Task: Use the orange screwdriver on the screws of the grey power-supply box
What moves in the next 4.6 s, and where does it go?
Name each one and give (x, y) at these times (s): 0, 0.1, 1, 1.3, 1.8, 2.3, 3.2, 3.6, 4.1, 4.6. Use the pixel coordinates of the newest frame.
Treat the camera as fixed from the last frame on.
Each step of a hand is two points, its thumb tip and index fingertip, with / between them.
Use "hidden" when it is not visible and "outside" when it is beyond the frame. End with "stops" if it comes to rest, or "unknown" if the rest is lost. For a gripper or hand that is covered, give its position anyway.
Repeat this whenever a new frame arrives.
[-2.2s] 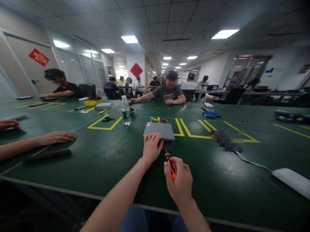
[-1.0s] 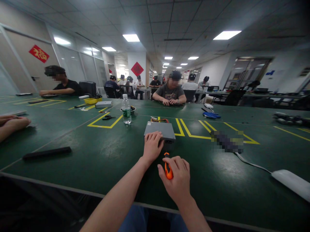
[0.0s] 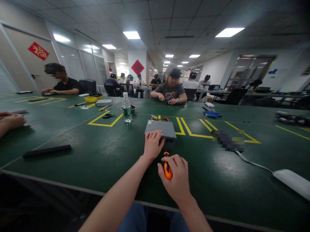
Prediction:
orange and black screwdriver: (167, 164) (170, 163) (167, 164) (174, 160) (172, 164) (178, 162) (185, 162) (183, 161) stops
right hand: (163, 165)/(163, 161) (165, 162)/(167, 156) (163, 166)/(161, 162) (170, 162)/(169, 155) (168, 170)/(168, 158) (174, 163)/(175, 159) (182, 161)/(180, 160) (179, 162)/(179, 159) stops

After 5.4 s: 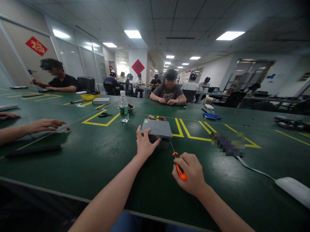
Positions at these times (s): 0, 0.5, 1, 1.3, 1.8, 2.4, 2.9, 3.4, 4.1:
orange and black screwdriver: (178, 164) (177, 164) (177, 163) (177, 164) (171, 165) (168, 164) (169, 164) stops
right hand: (176, 165)/(175, 163) (175, 168)/(173, 164) (174, 167)/(173, 162) (174, 165)/(174, 161) (168, 166)/(167, 162) (166, 167)/(164, 162) (165, 167)/(165, 162) (165, 168)/(165, 163) (168, 165)/(166, 161)

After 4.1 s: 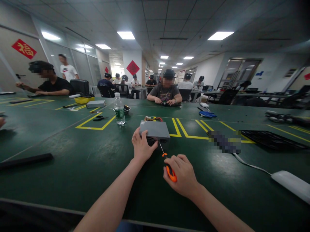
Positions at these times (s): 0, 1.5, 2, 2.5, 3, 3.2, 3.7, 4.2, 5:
orange and black screwdriver: (168, 165) (169, 164) (167, 166) (184, 165) (180, 163) stops
right hand: (166, 168)/(165, 164) (165, 166)/(166, 160) (165, 169)/(163, 166) (181, 167)/(180, 163) (177, 165)/(176, 161) (176, 165)/(176, 161) (179, 164)/(179, 161) (178, 164)/(179, 162) (176, 163)/(178, 160)

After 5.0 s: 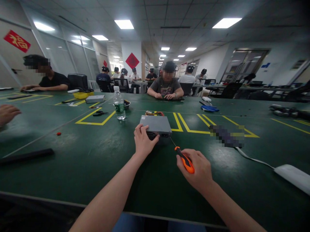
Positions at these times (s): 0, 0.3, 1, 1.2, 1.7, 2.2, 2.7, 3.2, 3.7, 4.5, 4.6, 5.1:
orange and black screwdriver: (183, 157) (180, 160) (179, 160) (179, 160) (172, 159) (170, 158) stops
right hand: (178, 158)/(180, 155) (178, 160)/(176, 159) (177, 162)/(175, 161) (177, 162)/(175, 160) (171, 162)/(168, 159) (164, 162)/(166, 157) (165, 162)/(166, 156) (163, 162)/(164, 157) (163, 161)/(165, 155) (165, 163)/(164, 161) (164, 162)/(164, 158) (163, 163)/(164, 158)

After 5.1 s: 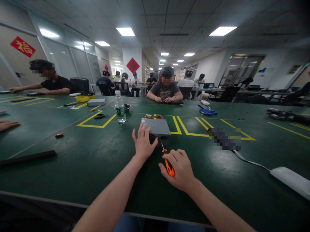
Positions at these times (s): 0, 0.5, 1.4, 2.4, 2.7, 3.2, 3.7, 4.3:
left hand: (155, 138)/(152, 129) (145, 130)/(139, 126) (156, 138)/(157, 129) (159, 140)/(159, 133) stops
right hand: (162, 164)/(163, 159) (165, 162)/(165, 156) (170, 162)/(171, 160) (167, 164)/(166, 160) (167, 166)/(166, 164) (167, 163)/(167, 159) (166, 164)/(165, 158) (168, 161)/(170, 156)

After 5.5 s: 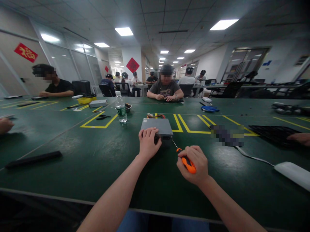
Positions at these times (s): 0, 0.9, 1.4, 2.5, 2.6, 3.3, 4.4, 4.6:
orange and black screwdriver: (185, 159) (182, 158) (183, 161) (183, 159) (181, 160) (179, 162) (172, 163) (174, 161)
right hand: (180, 159)/(181, 159) (178, 158)/(178, 158) (179, 162)/(177, 153) (179, 160)/(180, 153) (178, 161)/(178, 157) (175, 164)/(175, 160) (167, 166)/(167, 160) (170, 163)/(170, 159)

